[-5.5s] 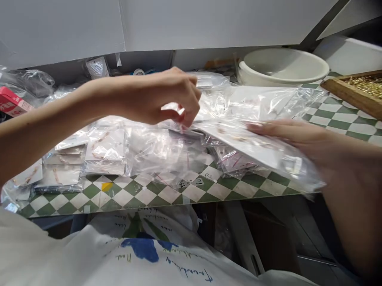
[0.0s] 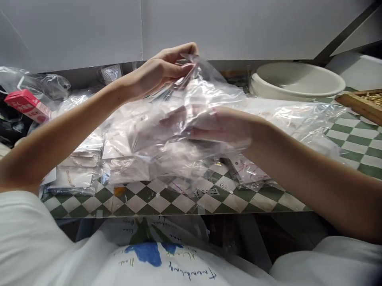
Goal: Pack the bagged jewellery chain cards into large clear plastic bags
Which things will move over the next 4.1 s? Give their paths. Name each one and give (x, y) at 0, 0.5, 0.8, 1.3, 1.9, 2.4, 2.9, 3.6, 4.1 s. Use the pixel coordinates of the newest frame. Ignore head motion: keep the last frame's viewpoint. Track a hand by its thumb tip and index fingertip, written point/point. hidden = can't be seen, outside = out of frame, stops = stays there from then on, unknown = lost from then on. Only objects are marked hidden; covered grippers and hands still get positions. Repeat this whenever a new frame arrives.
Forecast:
large clear plastic bag with warning print: (188, 127) (187, 135) (184, 139) (174, 142) (173, 122) (98, 56) (125, 84) (155, 138) (159, 145)
small stack of bagged bracelet cards: hidden hidden hidden (131, 143) (128, 143) (98, 100) (114, 122) (134, 175) (138, 173)
left hand: (200, 77)/(192, 71) (189, 85)/(195, 86) (196, 88)/(203, 89) (130, 170)/(138, 149) (121, 150)/(136, 138) (82, 98)/(84, 99) (116, 124)/(115, 122) (124, 145)/(132, 138) (122, 109)/(126, 106)

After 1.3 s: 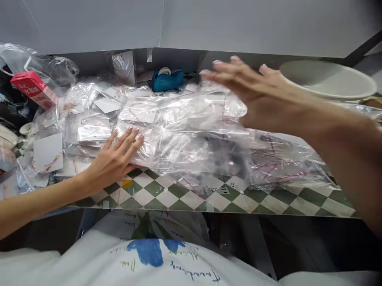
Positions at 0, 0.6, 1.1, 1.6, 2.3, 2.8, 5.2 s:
large clear plastic bag with warning print: (185, 137) (194, 112) (116, 30) (142, 66) (170, 130) (170, 139) (170, 147)
small stack of bagged bracelet cards: (140, 135) (140, 134) (112, 84) (127, 109) (146, 167) stops
left hand: (137, 163)/(148, 141) (131, 142)/(148, 129) (96, 79)/(96, 83) (130, 112)/(128, 110) (137, 136)/(144, 129) (134, 98)/(139, 94) (133, 136)/(134, 135)
right hand: (224, 117)/(203, 72) (206, 12)/(205, 42) (194, 99)/(161, 74) (174, 124)/(169, 121) (219, 78)/(196, 104) (213, 72)/(211, 79) (206, 139)/(207, 132)

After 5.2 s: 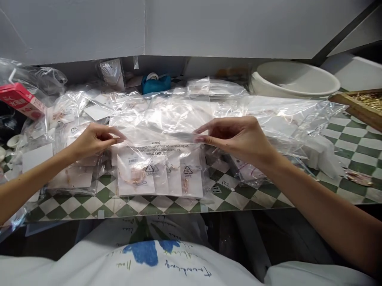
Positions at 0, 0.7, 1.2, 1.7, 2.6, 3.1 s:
large clear plastic bag with warning print: (161, 151) (164, 169) (164, 168) (167, 172) (162, 170) (167, 165)
bunch of bagged jewellery chain cards: (184, 175) (185, 180) (188, 180) (190, 181) (187, 177) hidden
left hand: (125, 143)/(126, 141) (113, 163)/(118, 150) (121, 154)/(118, 142) (123, 180)/(124, 142) (111, 159)/(109, 135) (159, 172)/(158, 145)
right hand: (194, 142)/(195, 135) (228, 138)/(220, 169) (211, 137)/(201, 154) (206, 196)/(215, 198) (210, 188)/(225, 179) (147, 181)/(148, 147)

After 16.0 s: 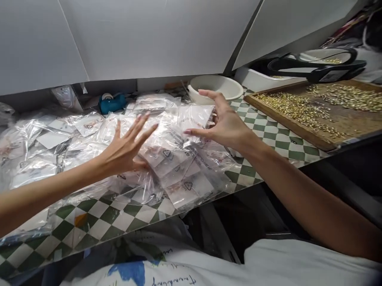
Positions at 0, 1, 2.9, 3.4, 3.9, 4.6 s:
large clear plastic bag with warning print: (179, 167) (179, 128) (179, 128) (179, 128) (179, 128) hidden
large clear plastic bag with recycling mark: hidden hidden hidden (87, 159) (115, 159) (122, 150)
left hand: (148, 163)/(160, 127) (131, 117)/(156, 99) unknown

